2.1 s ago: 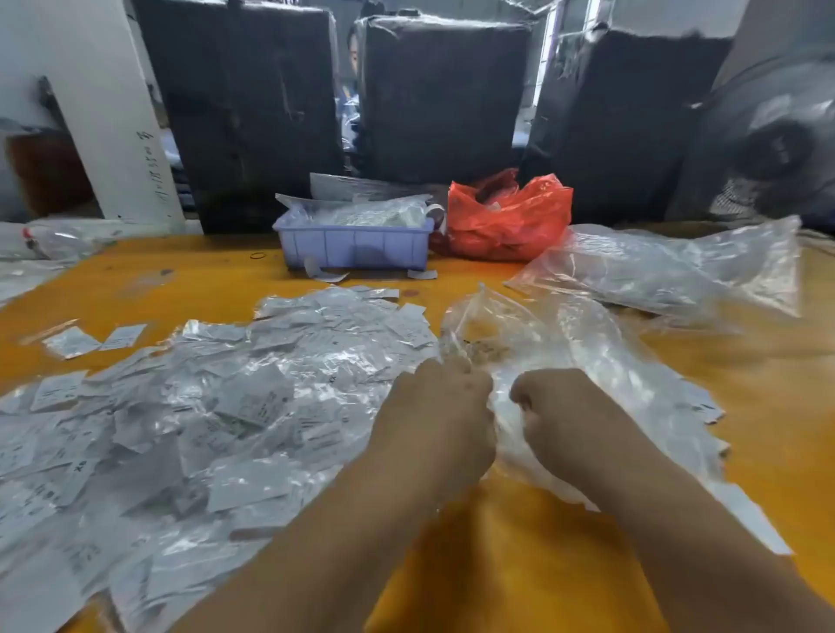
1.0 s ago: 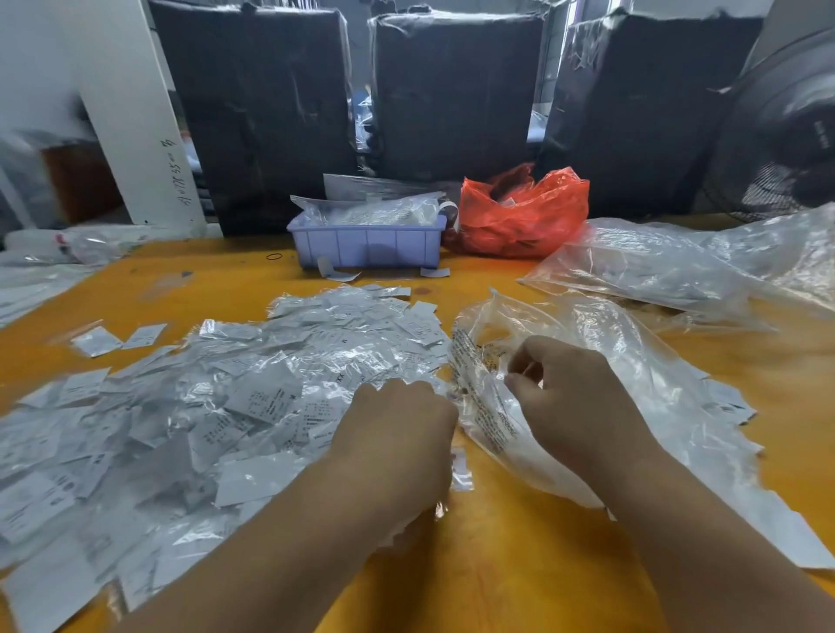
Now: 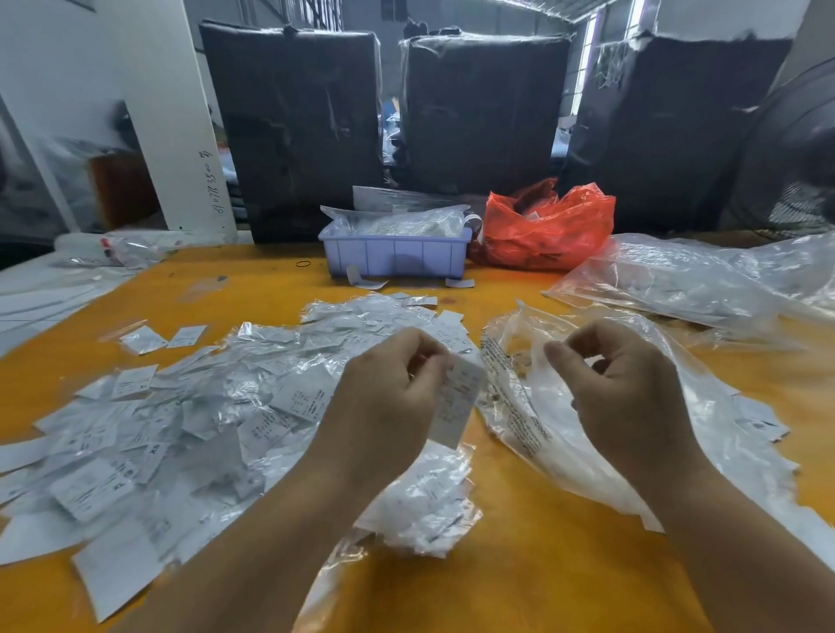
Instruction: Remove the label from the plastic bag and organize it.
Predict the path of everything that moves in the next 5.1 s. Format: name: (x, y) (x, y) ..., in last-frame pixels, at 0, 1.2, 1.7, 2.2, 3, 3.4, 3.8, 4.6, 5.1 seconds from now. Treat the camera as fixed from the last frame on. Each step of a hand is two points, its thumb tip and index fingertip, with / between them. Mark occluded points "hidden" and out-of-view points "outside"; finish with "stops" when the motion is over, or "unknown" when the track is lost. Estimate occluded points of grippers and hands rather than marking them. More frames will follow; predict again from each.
large clear plastic bag with printed text: (639, 405) (643, 399) (648, 394) (660, 394) (654, 388) (699, 382) (714, 394) (727, 398) (745, 401)
left hand: (439, 350)/(455, 365) (481, 380)/(473, 368) (490, 372)/(477, 359) (476, 377)/(454, 360) (491, 358)/(485, 343) (500, 364)/(495, 357) (611, 461)/(589, 402) (615, 491)/(594, 422) (634, 478)/(617, 413)
right hand: (548, 342)/(558, 360) (513, 414)/(517, 408) (511, 411)/(516, 406) (531, 405)/(530, 401) (517, 394)/(519, 402) (645, 348)/(616, 324) (652, 380)/(629, 351) (577, 402)/(578, 353) (627, 396)/(616, 368)

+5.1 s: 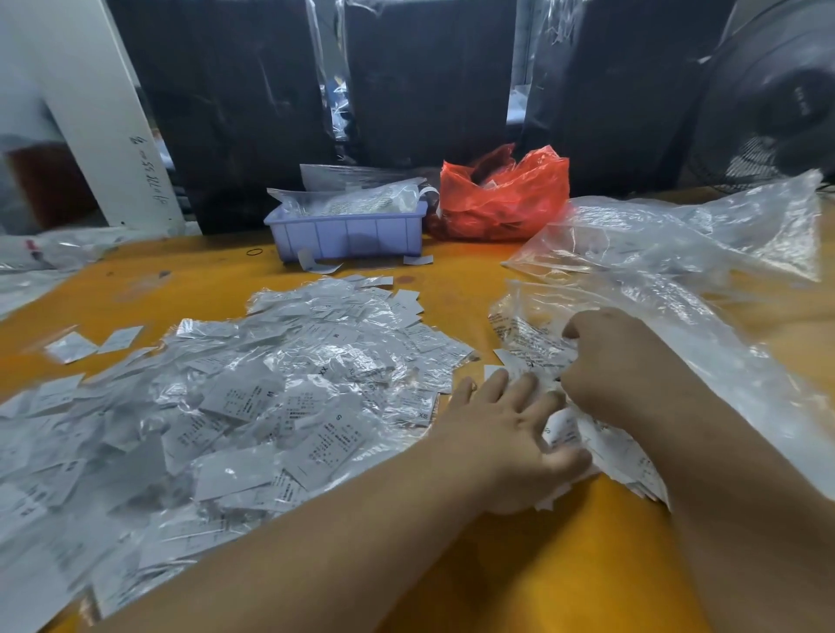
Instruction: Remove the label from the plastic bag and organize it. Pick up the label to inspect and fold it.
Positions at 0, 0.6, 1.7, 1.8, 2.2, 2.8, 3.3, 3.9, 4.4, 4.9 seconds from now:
large clear plastic bag with printed text: (685, 359) (553, 374) stops
white size S label: hidden (478, 420) hidden hidden hidden (298, 378) (317, 407) (309, 400) (315, 411) (322, 405)
small clear plastic bag: hidden hidden (351, 412) (350, 413) (363, 425) (363, 430) (389, 411) (379, 416) (388, 407) (393, 403)
left hand: (584, 445)/(569, 381) (486, 400)/(482, 400) (322, 401)/(353, 412) (337, 399)/(363, 418) (327, 393)/(344, 390) (301, 389)/(322, 370) (318, 393)/(342, 399) (323, 377)/(336, 399) (338, 393)/(344, 409) (337, 392)/(340, 398)
right hand: (577, 363)/(566, 335) (472, 339)/(473, 311) (328, 440)/(347, 442) (332, 438)/(343, 455) (364, 438)/(351, 446) (350, 445)/(349, 442) (358, 433)/(365, 377) (347, 426)/(353, 372) (358, 422)/(358, 365) (358, 421)/(357, 368)

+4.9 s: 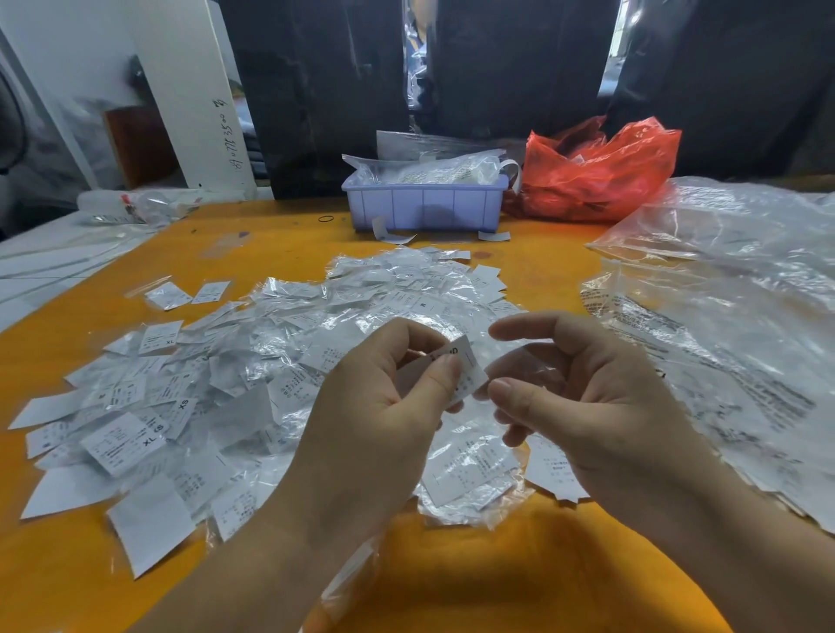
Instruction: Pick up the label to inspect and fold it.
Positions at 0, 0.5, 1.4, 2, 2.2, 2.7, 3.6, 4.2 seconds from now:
white size S label: (446, 369) (426, 368) (436, 373) (441, 373) (439, 375) (436, 371) (424, 387) (393, 369)
small clear plastic bag: (524, 375) (520, 383) (522, 375) (521, 380) (523, 381) (523, 381) (523, 380) (490, 364)
left hand: (461, 358)/(467, 364) (454, 362)/(444, 344) (482, 374)/(477, 374) (488, 380)/(488, 380) (498, 382)/(486, 375) (486, 376)/(483, 379) (507, 379)/(501, 390) (483, 379)/(467, 386)
right hand: (483, 390)/(486, 334) (485, 386)/(485, 342) (484, 389)/(484, 343) (483, 392)/(478, 349) (481, 393)/(479, 351) (481, 396)/(477, 354) (480, 385)/(478, 345) (527, 354)/(509, 370)

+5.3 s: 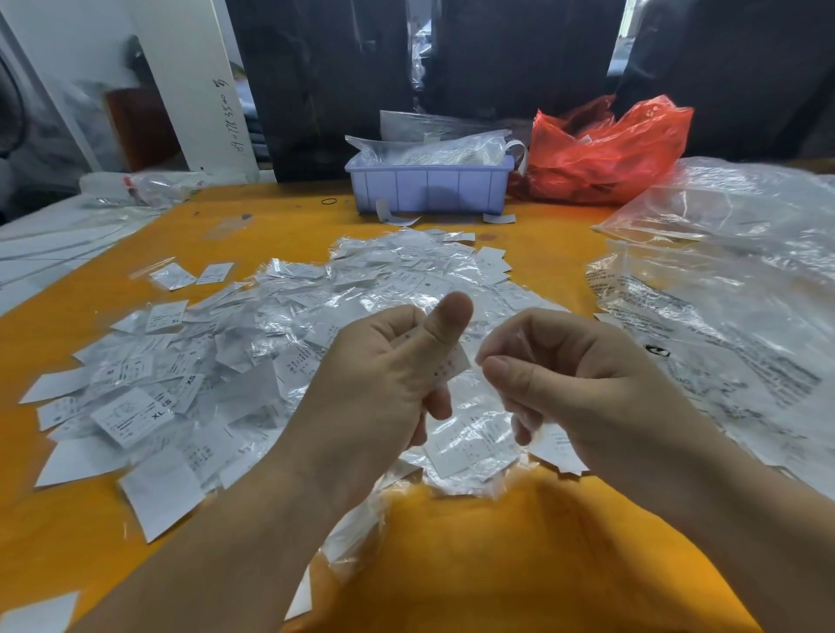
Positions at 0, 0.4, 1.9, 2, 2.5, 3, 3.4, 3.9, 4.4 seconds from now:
white size S label: (437, 355) (425, 346) (457, 354) (458, 354) (458, 358) (461, 358) (463, 363) (463, 357) (465, 338)
small clear plastic bag: (515, 365) (497, 366) (521, 376) (517, 378) (513, 374) (517, 373) (524, 370) (518, 369) (525, 354)
left hand: (467, 291)/(464, 365) (477, 349)/(476, 355) (478, 332)/(491, 335) (484, 337)/(493, 337) (482, 342)/(496, 348) (484, 338)/(493, 343) (497, 357)/(509, 353) (486, 352)/(495, 349) (484, 359)/(494, 349)
right hand: (489, 372)/(477, 378) (489, 375)/(474, 395) (491, 368)/(490, 407) (500, 381)/(485, 412) (494, 380)/(487, 408) (496, 384)/(495, 420) (501, 397)/(497, 411) (493, 394)/(503, 414) (509, 360)/(498, 397)

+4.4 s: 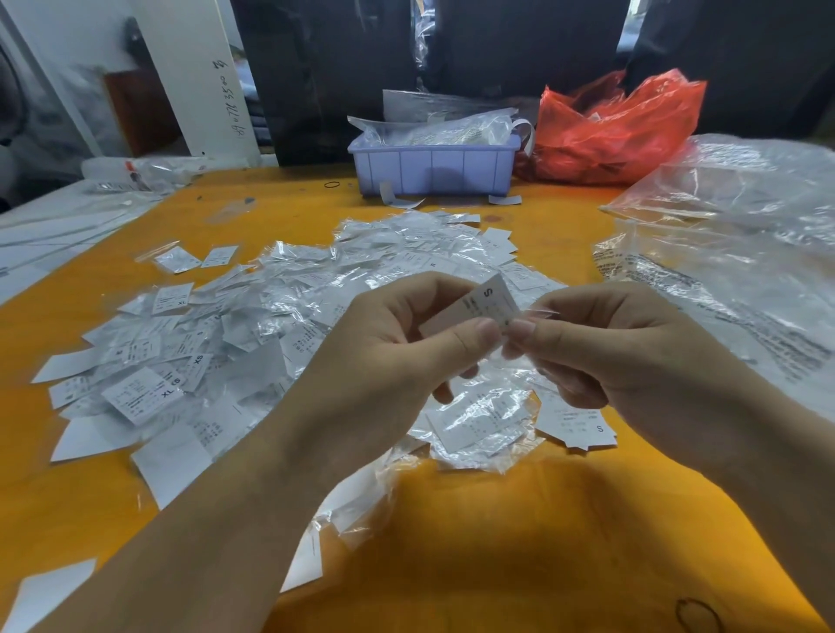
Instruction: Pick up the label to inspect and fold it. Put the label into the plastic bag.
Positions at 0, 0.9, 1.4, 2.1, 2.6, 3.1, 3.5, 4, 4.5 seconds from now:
white size S label: (472, 312) (484, 338) (498, 360) (526, 367) (542, 374) (575, 332) (536, 351) (447, 350) hidden
small clear plastic bag: (534, 326) (516, 339) (509, 362) (529, 367) (542, 371) (575, 332) (536, 351) (447, 350) hidden
white printed label: hidden hidden hidden hidden hidden hidden hidden (564, 382) (545, 333)
left hand: (492, 332)/(502, 323) (489, 337)/(504, 356) (523, 358)/(517, 332) (521, 343)/(506, 334) (502, 361)/(518, 337) (511, 359)/(525, 364) (518, 350)/(518, 326) (431, 327)/(408, 269) (489, 369)/(482, 336)
right hand: (517, 332)/(505, 370) (506, 351)/(515, 384) (492, 377)/(533, 416) (497, 367)/(493, 385) (495, 392)/(480, 313) (541, 347)/(542, 353) (509, 373)/(497, 332) (555, 371)/(554, 365) (558, 319)/(553, 328)

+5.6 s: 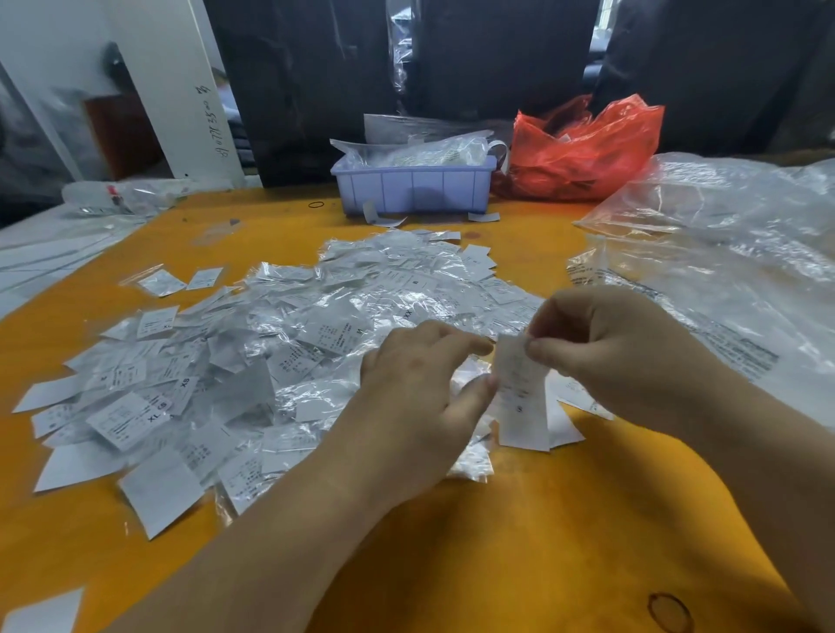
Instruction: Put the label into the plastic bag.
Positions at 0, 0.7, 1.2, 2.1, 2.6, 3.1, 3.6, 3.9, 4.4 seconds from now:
large clear plastic bag with printed text: (728, 326) (728, 326) (764, 315) (716, 327) stops
white printed label: (522, 392) (475, 377) (501, 366) (506, 375) (477, 358) (447, 339) (471, 369) (462, 353) (442, 297)
small clear plastic bag: hidden hidden hidden hidden (554, 294) (507, 348) (504, 343) (493, 336) (489, 337)
left hand: (497, 369)/(503, 339) (463, 355)/(461, 371) (489, 357)/(495, 382) (494, 362)/(492, 391) (470, 353)/(476, 370) (446, 329)/(456, 274) (528, 372)/(499, 340) (505, 354)/(490, 326) (493, 339)/(495, 331)
right hand: (526, 338)/(529, 348) (543, 340)/(527, 328) (621, 313)/(588, 314) (612, 363)/(614, 372) (568, 296)/(550, 268) (513, 314)/(516, 293) (508, 318)/(511, 302) (490, 343)/(495, 308) (491, 363)/(481, 303)

